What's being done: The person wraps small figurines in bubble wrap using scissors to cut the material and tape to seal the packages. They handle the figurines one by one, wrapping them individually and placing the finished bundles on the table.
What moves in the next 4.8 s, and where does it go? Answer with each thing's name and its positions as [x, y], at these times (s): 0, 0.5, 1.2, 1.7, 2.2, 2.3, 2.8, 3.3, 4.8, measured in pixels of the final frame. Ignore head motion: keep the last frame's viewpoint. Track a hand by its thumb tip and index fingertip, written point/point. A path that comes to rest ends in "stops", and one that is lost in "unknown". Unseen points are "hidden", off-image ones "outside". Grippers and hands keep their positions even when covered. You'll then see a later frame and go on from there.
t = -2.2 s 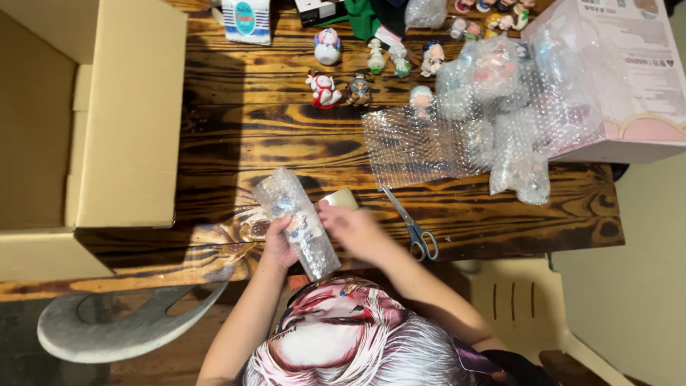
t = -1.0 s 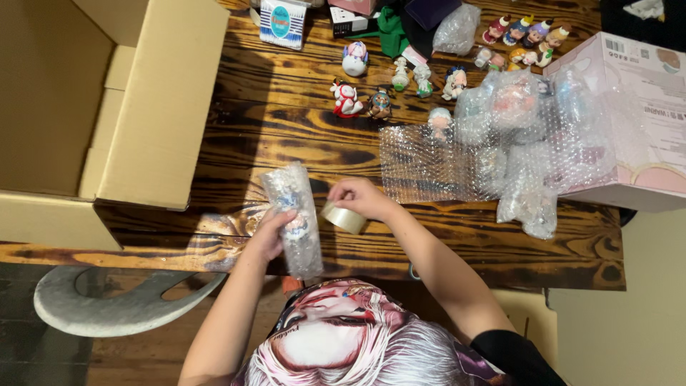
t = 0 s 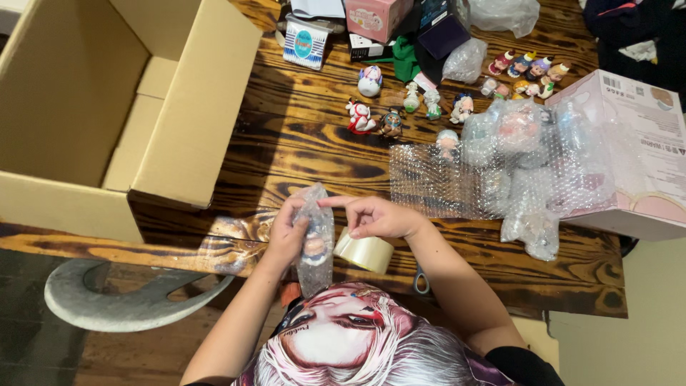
bubble-wrapped blue and white figurine: [313, 238] [318, 247] [305, 230] [323, 201] [329, 225] [328, 227] [328, 232] [323, 226] [319, 228]
clear tape roll with yellow core: [364, 251] [365, 248] [379, 243] [356, 255] [378, 248] [376, 247] [370, 231] [364, 222] [361, 225]
left hand: [311, 217]/[310, 206] [314, 209]/[321, 198] [271, 205]/[270, 198] [287, 217]/[289, 219] [333, 225]/[317, 198] [336, 220]/[325, 190] [333, 210]/[327, 211] [323, 209]/[319, 217] [316, 217]/[319, 213]
right hand: [352, 237]/[359, 233] [352, 227]/[354, 223] [363, 221]/[364, 220] [339, 241]/[339, 237] [362, 227]/[363, 225] [362, 225]/[364, 223] [356, 212]/[359, 209] [350, 201]/[352, 200] [337, 227]/[336, 224]

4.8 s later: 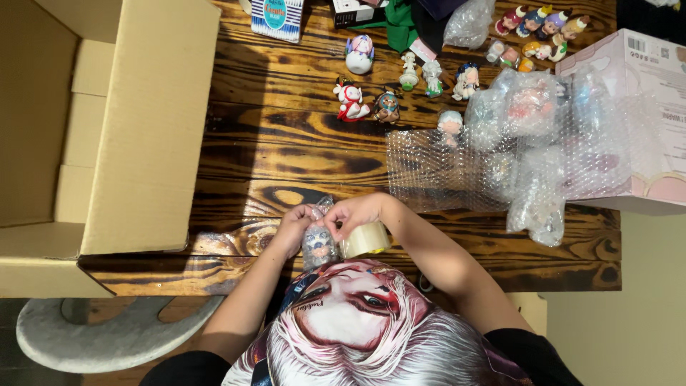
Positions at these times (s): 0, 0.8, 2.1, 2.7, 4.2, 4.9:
bubble-wrapped blue and white figurine: [318, 238] [314, 246] [325, 225] [327, 255] [315, 236] [312, 224]
clear tape roll with yellow core: [366, 239] [367, 241] [394, 309] [417, 312] [343, 246] [352, 265]
left hand: [314, 220]/[316, 216] [323, 256]/[314, 236] [348, 305]/[355, 293] [342, 296]/[356, 318] [310, 219]/[316, 214] [293, 202]/[293, 195]
right hand: [340, 242]/[338, 238] [349, 215]/[349, 213] [378, 252]/[379, 245] [457, 263]/[424, 283] [350, 230]/[345, 234] [357, 253]/[359, 261]

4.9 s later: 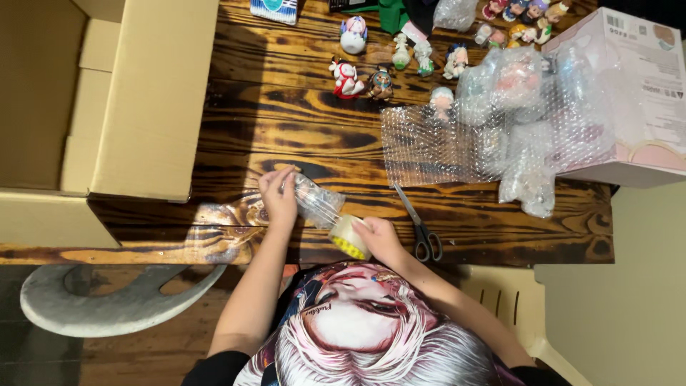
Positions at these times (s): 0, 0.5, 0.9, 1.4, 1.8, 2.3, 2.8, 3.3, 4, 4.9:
bubble-wrapped blue and white figurine: [311, 198] [313, 199] [318, 197] [328, 194] [338, 197] [338, 201] [333, 199] [333, 203] [340, 216] [326, 213]
clear tape roll with yellow core: [350, 238] [357, 227] [365, 221] [373, 214] [375, 215] [379, 216] [379, 214] [385, 212] [382, 175] [374, 167]
left hand: [292, 177]/[292, 171] [304, 195]/[304, 177] [310, 213]/[314, 174] [343, 224]/[355, 176] [342, 204]/[358, 189] [356, 200]/[363, 191] [345, 190]/[352, 174] [348, 199]/[355, 179] [345, 199]/[349, 195] [337, 188]/[348, 181]
right hand: [355, 225]/[357, 234] [353, 222]/[363, 223] [364, 217]/[372, 218] [379, 211]/[384, 212] [385, 215]/[387, 212] [389, 214]/[394, 209] [391, 213]/[393, 205] [379, 221]/[401, 211] [377, 200]/[389, 171] [365, 199]/[378, 165]

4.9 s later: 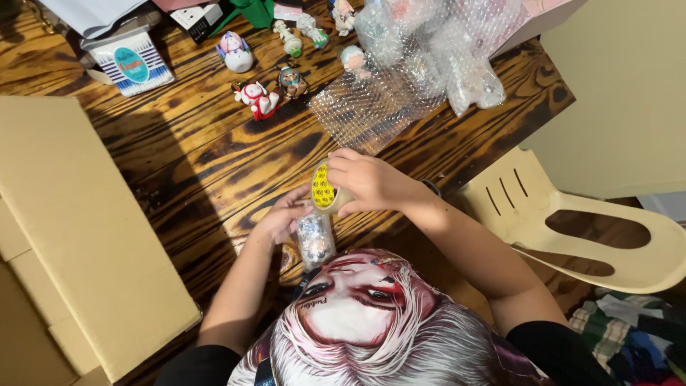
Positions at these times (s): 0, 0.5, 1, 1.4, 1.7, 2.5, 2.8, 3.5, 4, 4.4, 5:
bubble-wrapped blue and white figurine: [314, 236] [306, 241] [322, 242] [323, 243] [327, 239] [322, 244] [324, 243] [309, 260] [315, 265] [286, 250] [278, 258]
clear tape roll with yellow core: [330, 187] [317, 196] [319, 207] [321, 207] [320, 204] [318, 211] [320, 215] [307, 229] [308, 234] [301, 241] [251, 278]
left hand: [309, 208]/[314, 194] [302, 213]/[308, 205] [309, 217]/[309, 224] [305, 219]/[317, 226] [328, 230]/[326, 231] [319, 232]/[303, 220] [321, 239]/[308, 226] [311, 275]/[303, 246] [305, 265]/[307, 245] [279, 261]/[285, 252] [280, 273]/[225, 248]
right hand: [342, 220]/[333, 182] [333, 227]/[322, 191] [336, 236]/[321, 201] [335, 233]/[324, 198] [330, 217]/[319, 191] [324, 218]/[314, 195] [326, 228]/[313, 204] [302, 245]/[287, 218] [313, 245]/[298, 224] [317, 255]/[291, 222] [233, 284]/[248, 258]

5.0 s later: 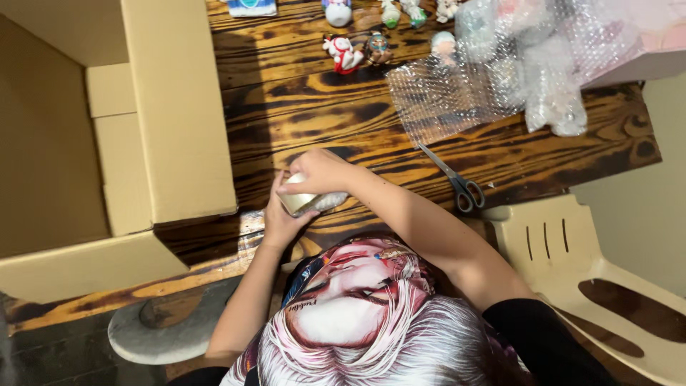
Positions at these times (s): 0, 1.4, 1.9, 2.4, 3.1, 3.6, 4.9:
bubble-wrapped blue and white figurine: [322, 199] [311, 198] [330, 209] [348, 228] [344, 223] [345, 222] [358, 222]
clear tape roll with yellow core: [299, 194] [349, 178] [370, 168] [393, 175] [392, 166] stops
gray-handled scissors: [454, 180] [454, 180] [454, 180] [454, 180] [441, 219] [407, 225] [444, 193]
left hand: [318, 213]/[280, 172] [343, 200]/[321, 174] [354, 194]/[345, 172] [372, 198]/[379, 177] [365, 212]/[377, 178] [367, 213]/[379, 178] [367, 183]/[382, 170]
right hand: [282, 195]/[299, 183] [342, 169]/[354, 165] [355, 173]/[371, 155] [379, 175]/[391, 161] [451, 233]/[449, 238] [421, 244]/[414, 242] [359, 224]/[372, 201]

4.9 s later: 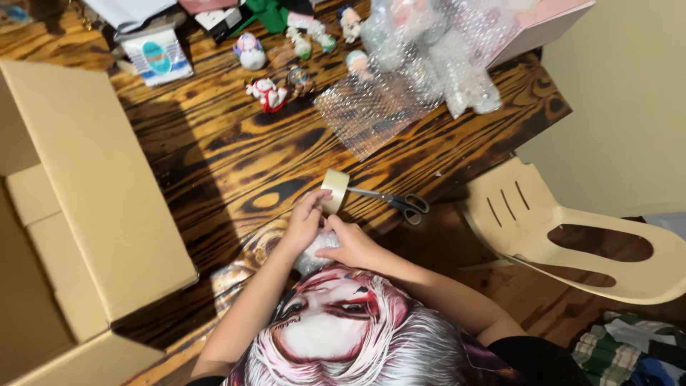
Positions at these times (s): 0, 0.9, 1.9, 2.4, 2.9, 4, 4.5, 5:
bubble-wrapped blue and white figurine: [318, 251] [442, 133] [438, 128] stops
clear tape roll with yellow core: [334, 191] [334, 175] [475, 160] [483, 155] stops
long bubble wrap sheet: [394, 98] [394, 98] [394, 98] [394, 98] [401, 89] [319, 207] [310, 202] [300, 190]
small figurine with pale blue-white hair: [359, 65] [359, 65] [359, 65] [359, 65] [359, 65] [359, 67] [353, 120] [335, 120]
left hand: [318, 211]/[329, 194] [310, 177]/[308, 165] [433, 186]/[417, 170] [354, 143]/[332, 150] [344, 138]/[324, 140] [227, 274]/[220, 264] [214, 272]/[216, 271] [225, 273]/[223, 266]
right hand: [318, 254]/[326, 228] [445, 142]/[451, 141] [464, 165]/[474, 154] [475, 150]/[482, 140] [472, 63]/[470, 67] [351, 92]/[351, 69] [343, 138]/[344, 135] [332, 144]/[332, 138]

